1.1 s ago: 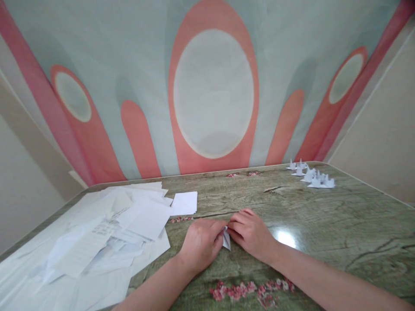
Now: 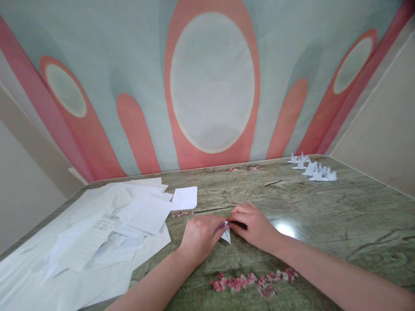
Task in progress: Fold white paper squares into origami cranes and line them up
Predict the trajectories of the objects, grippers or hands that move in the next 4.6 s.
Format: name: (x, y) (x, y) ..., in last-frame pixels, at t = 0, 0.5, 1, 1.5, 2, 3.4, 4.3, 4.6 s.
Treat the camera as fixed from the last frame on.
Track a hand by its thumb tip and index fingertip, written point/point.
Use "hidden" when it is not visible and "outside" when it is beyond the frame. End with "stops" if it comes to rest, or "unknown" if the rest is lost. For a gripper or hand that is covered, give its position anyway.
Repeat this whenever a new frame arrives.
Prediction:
left hand: (226, 227)/(226, 224) (226, 228)/(229, 216) (221, 229)/(226, 227) (219, 227)/(223, 229) unknown

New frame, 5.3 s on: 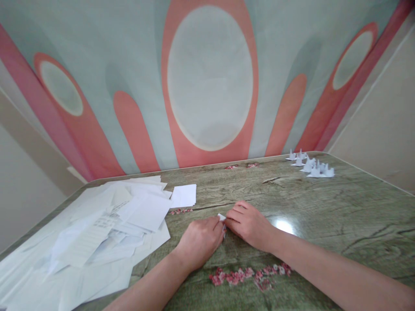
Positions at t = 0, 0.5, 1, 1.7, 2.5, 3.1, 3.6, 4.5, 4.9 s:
left hand: (224, 232)/(222, 230) (222, 232)/(225, 226) (226, 235)/(226, 223) (228, 239)/(228, 223) (225, 248)/(228, 232) (224, 257)/(229, 234) (224, 261)/(229, 236) (222, 255)/(225, 243) (221, 254)/(223, 244)
right hand: (227, 224)/(230, 226) (231, 222)/(228, 224) (237, 221)/(228, 223) (234, 222)/(227, 224) (233, 222)/(226, 224) (230, 226)/(228, 226) (230, 232)/(233, 236) (230, 234)/(227, 236) (233, 243)/(226, 241)

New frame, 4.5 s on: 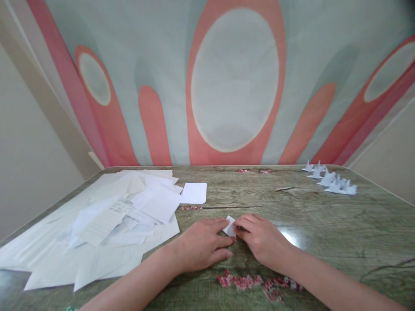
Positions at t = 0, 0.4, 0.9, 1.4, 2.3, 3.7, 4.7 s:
left hand: (232, 256)/(235, 244) (232, 254)/(233, 245) (226, 237)/(232, 234) (225, 236)/(230, 231) (228, 235)/(225, 223) (219, 224)/(226, 225) (228, 227)/(225, 222)
right hand: (239, 236)/(236, 237) (242, 246)/(234, 242) (239, 248)/(232, 246) (239, 238)/(230, 233) (236, 230)/(230, 229) (228, 221)/(224, 224) (231, 223)/(226, 219)

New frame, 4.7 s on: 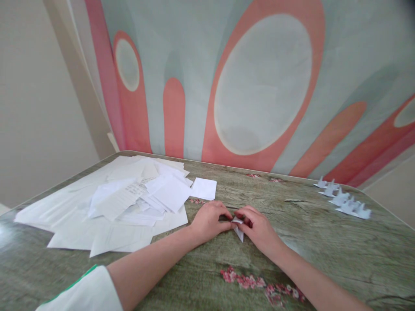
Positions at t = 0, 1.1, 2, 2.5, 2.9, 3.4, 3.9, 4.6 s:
right hand: (238, 223)/(234, 217) (234, 229)/(235, 223) (239, 221)/(236, 219) (240, 224)/(237, 222) (238, 224)/(236, 222) (237, 224)/(234, 224) (240, 226)/(237, 226) (236, 237)/(236, 230)

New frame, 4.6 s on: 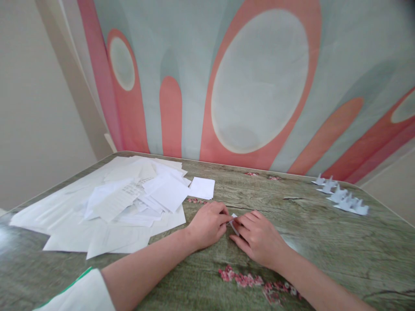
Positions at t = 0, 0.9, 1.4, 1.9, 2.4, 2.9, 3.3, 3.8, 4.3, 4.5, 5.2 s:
left hand: (226, 224)/(235, 222) (224, 227)/(234, 220) (229, 234)/(240, 226) (230, 237)/(240, 230) (226, 240)/(242, 233) (230, 246)/(242, 236) (227, 245)/(239, 231) (228, 239)/(236, 230) (228, 238)/(235, 230) stops
right hand: (233, 237)/(234, 229) (244, 258)/(236, 239) (245, 259)/(237, 238) (247, 261)/(237, 240) (250, 219)/(242, 221) (245, 220)/(243, 223) (246, 219)/(243, 223) (245, 220)/(243, 223) (240, 222)/(238, 221) (240, 225)/(236, 220) (244, 230)/(232, 225)

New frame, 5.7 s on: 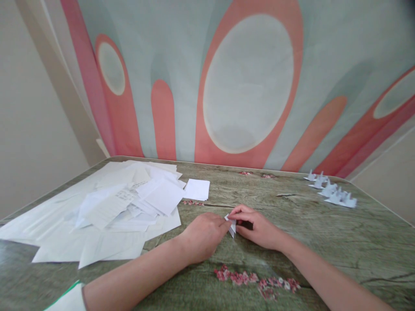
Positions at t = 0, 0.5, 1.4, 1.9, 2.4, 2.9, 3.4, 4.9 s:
partly folded white origami paper: (231, 226) (231, 222) (230, 217) (230, 216) (229, 216) (228, 216) (229, 217) (229, 222)
left hand: (219, 238)/(233, 228) (232, 230)/(226, 228) (226, 226)/(225, 217) (226, 226)/(226, 216) (226, 226)/(228, 215) (226, 226)/(229, 214) (226, 224)/(230, 211) (230, 217)/(226, 214)
right hand: (237, 228)/(227, 223) (233, 217)/(230, 221) (233, 215)/(231, 217) (234, 214)/(231, 214) (235, 214)/(230, 207) (234, 214)/(229, 211) (233, 216)/(228, 214) (232, 217)/(234, 222)

